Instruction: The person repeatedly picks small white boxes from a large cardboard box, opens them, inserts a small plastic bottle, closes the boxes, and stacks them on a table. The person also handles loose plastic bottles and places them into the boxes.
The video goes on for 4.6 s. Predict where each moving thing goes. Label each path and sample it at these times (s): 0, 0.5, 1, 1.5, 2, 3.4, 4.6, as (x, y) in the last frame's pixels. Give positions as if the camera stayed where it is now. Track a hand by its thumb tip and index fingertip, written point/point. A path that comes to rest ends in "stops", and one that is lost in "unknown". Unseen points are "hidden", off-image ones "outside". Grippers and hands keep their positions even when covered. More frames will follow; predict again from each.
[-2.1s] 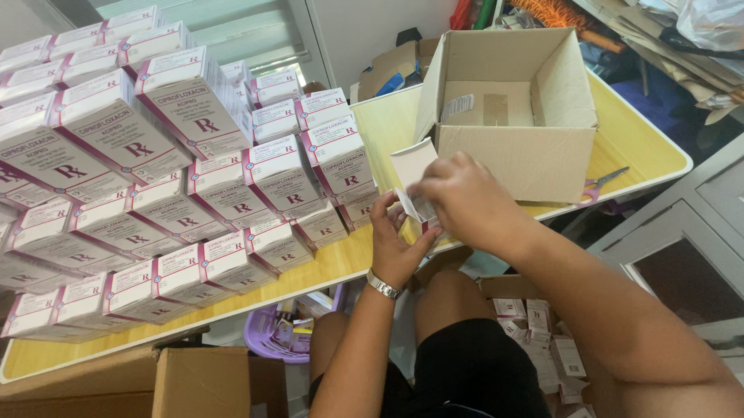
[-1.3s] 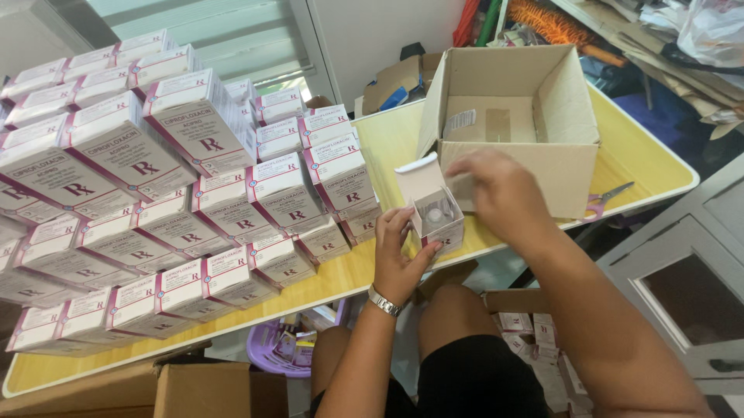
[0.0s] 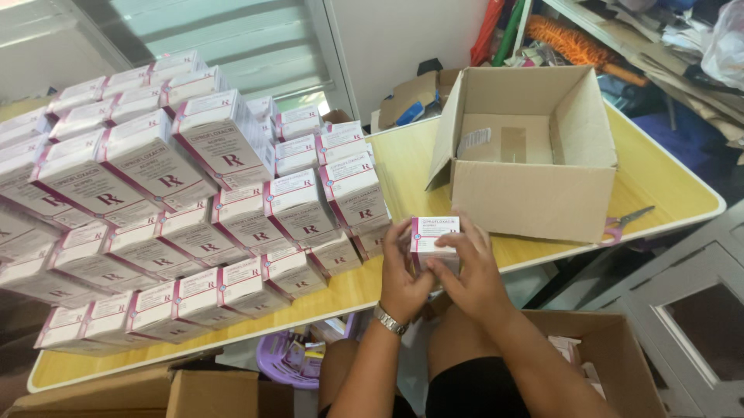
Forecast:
white and pink medicine box: (436, 243) (395, 94) (335, 109) stops
small open cardboard box: (529, 153) (529, 153) (529, 153) (521, 140) (526, 124) hidden hidden
large deep cardboard box: (145, 397) hidden hidden hidden hidden outside outside
right hand: (432, 260)/(442, 240) (385, 113)/(405, 88) (375, 121)/(371, 92) (508, 202)/(508, 187) (507, 222)/(497, 215) outside outside

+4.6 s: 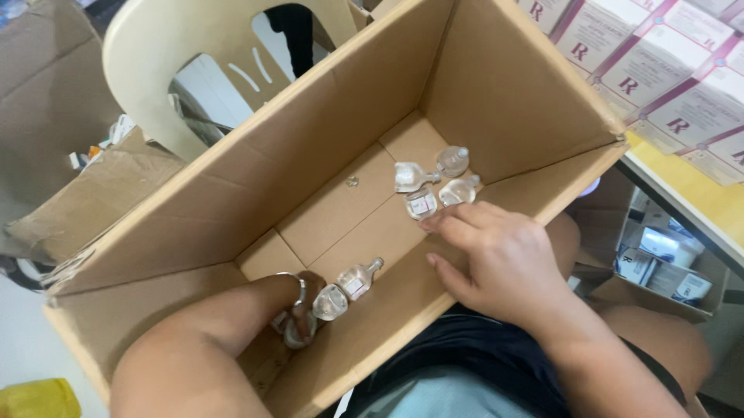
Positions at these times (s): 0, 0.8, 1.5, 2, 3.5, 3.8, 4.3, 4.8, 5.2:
large deep cardboard box: (337, 215) (336, 182) (455, 140) stops
small clear plastic bottle: (298, 329) (287, 284) (716, 288) outside outside stops
left hand: (319, 330)/(316, 313) (367, 270)/(362, 254) outside outside outside outside outside outside outside
right hand: (435, 261)/(430, 226) (442, 249)/(437, 231) (742, 327)/outside outside outside outside outside outside outside

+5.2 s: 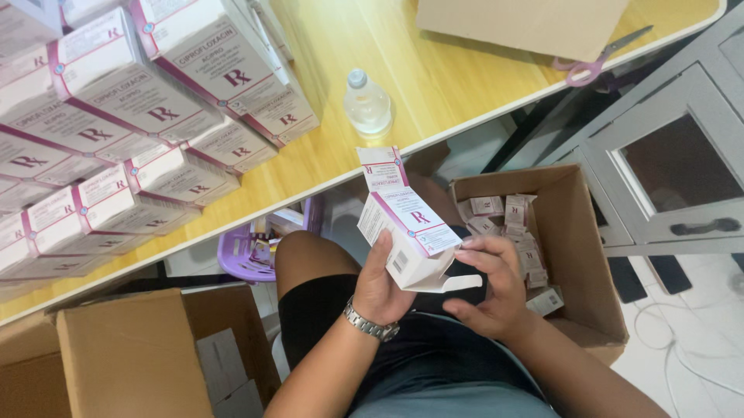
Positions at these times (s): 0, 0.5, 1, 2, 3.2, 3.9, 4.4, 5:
white and pink medicine box: (407, 232) (394, 240) (388, 249) (370, 245) (420, 110) (391, 85) (395, 50) (395, 50)
large deep cardboard box: (105, 360) (105, 360) (105, 360) (105, 360) (105, 360) (105, 360) (105, 360) outside
small clear plastic bottle: (366, 104) (366, 104) (366, 104) (366, 104) (622, 220) (388, 86) (411, 28) (411, 28)
left hand: (382, 233)/(413, 214) (357, 257)/(404, 224) (365, 271)/(400, 228) (396, 273)/(329, 234) (449, 144)/(345, 87) (415, 97)/(327, 82) (382, 213)/(270, 199) unknown
right hand: (445, 306)/(462, 252) (440, 299)/(444, 277) (423, 276)/(416, 256) (397, 308)/(393, 290) (573, 283)/(688, 163) (380, 109)/(373, 38) (398, 168)/(418, 159) outside

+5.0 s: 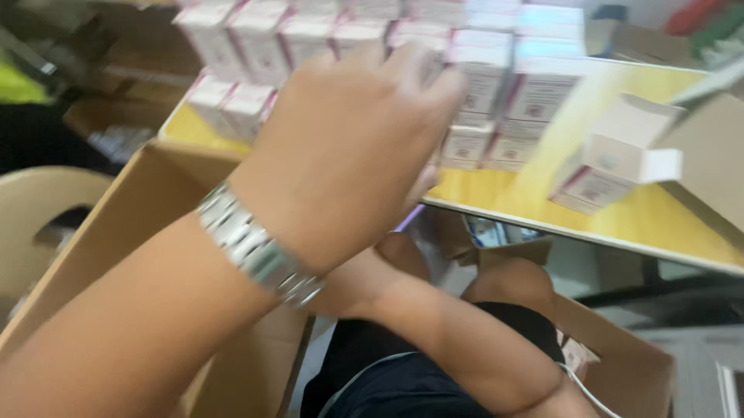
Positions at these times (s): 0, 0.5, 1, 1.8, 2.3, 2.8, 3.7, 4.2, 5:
small open cardboard box: (703, 157) (703, 157) (703, 157) (703, 157) (703, 157) outside outside outside outside
large deep cardboard box: (163, 267) (150, 387) (121, 405) (132, 349) (355, 197) stops
small clear plastic bottle: hidden (183, 326) (185, 320) (162, 361) hidden hidden hidden hidden hidden
left hand: (424, 161)/(425, 110) outside/(193, 356) (232, 325)/(227, 287) (184, 298)/(205, 280) (409, 257)/(415, 239) (607, 286)/(742, 283) (718, 140)/(704, 139) (736, 133)/outside (700, 157)/(710, 155)
right hand: (282, 274)/(272, 244) (230, 410)/(210, 390) outside/(204, 402) (249, 386)/(232, 375) (416, 280)/(412, 274) outside outside outside outside

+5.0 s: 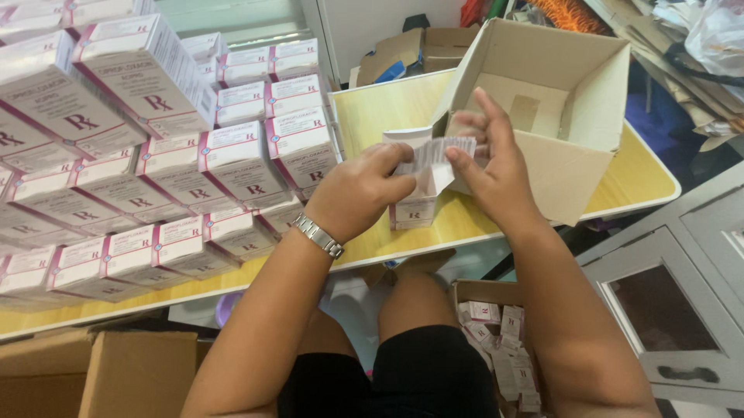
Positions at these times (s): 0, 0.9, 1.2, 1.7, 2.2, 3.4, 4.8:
white and pink medicine box: (414, 200) (409, 195) (414, 194) (417, 191) (416, 190) (409, 198) (86, 208)
folded printed paper leaflet: (439, 151) (408, 169) (408, 169) (410, 167) (416, 168) hidden hidden
left hand: (401, 186)/(404, 183) (394, 186)/(402, 165) (410, 193)/(405, 171) (411, 185)/(402, 184) (417, 221)/(375, 183) (409, 217)/(389, 174) (214, 311)/(153, 315)
right hand: (444, 158)/(472, 95) (426, 163)/(425, 145) (428, 174)/(431, 165) (423, 175)/(431, 165) (450, 168)/(458, 147) (412, 196)/(410, 190) (8, 274)/outside

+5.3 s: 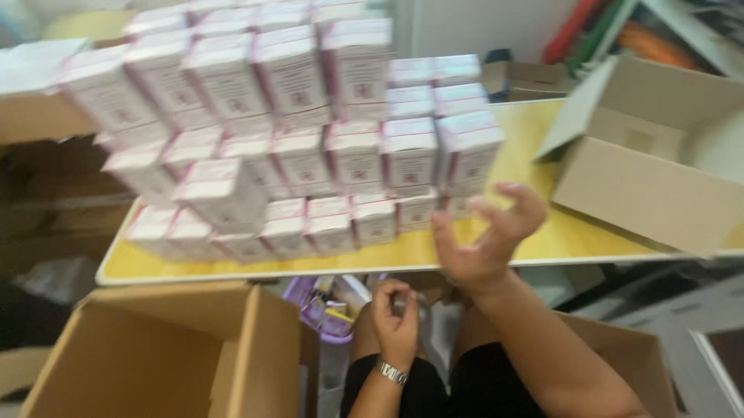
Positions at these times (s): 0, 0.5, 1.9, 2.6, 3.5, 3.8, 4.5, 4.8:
small open cardboard box: (651, 151) (668, 130) (647, 133) (620, 142) hidden hidden hidden (639, 207)
folded printed paper leaflet: hidden hidden (621, 82) (626, 113) (523, 182) (534, 184) (560, 188) (573, 189)
bunch of printed paper leaflets: hidden (648, 183) (621, 112) (629, 154) hidden hidden hidden hidden
white and pink medicine box: hidden hidden hidden hidden (562, 413) (562, 413) (562, 412) (598, 369)
left hand: (415, 293)/(406, 288) (519, 312)/(517, 307) (616, 115)/(613, 100) (619, 120)/(616, 116) (523, 192)/(508, 164) (504, 197)/(506, 201) (502, 191)/(497, 194) (563, 227)/(554, 202)
right hand: (436, 213)/(477, 196) (646, 217)/(656, 207) (666, 177)/(671, 158) (655, 179)/(660, 160) (584, 394)/(583, 390) (570, 406)/(574, 393) (577, 398)/(576, 386) (621, 366)/(621, 356)

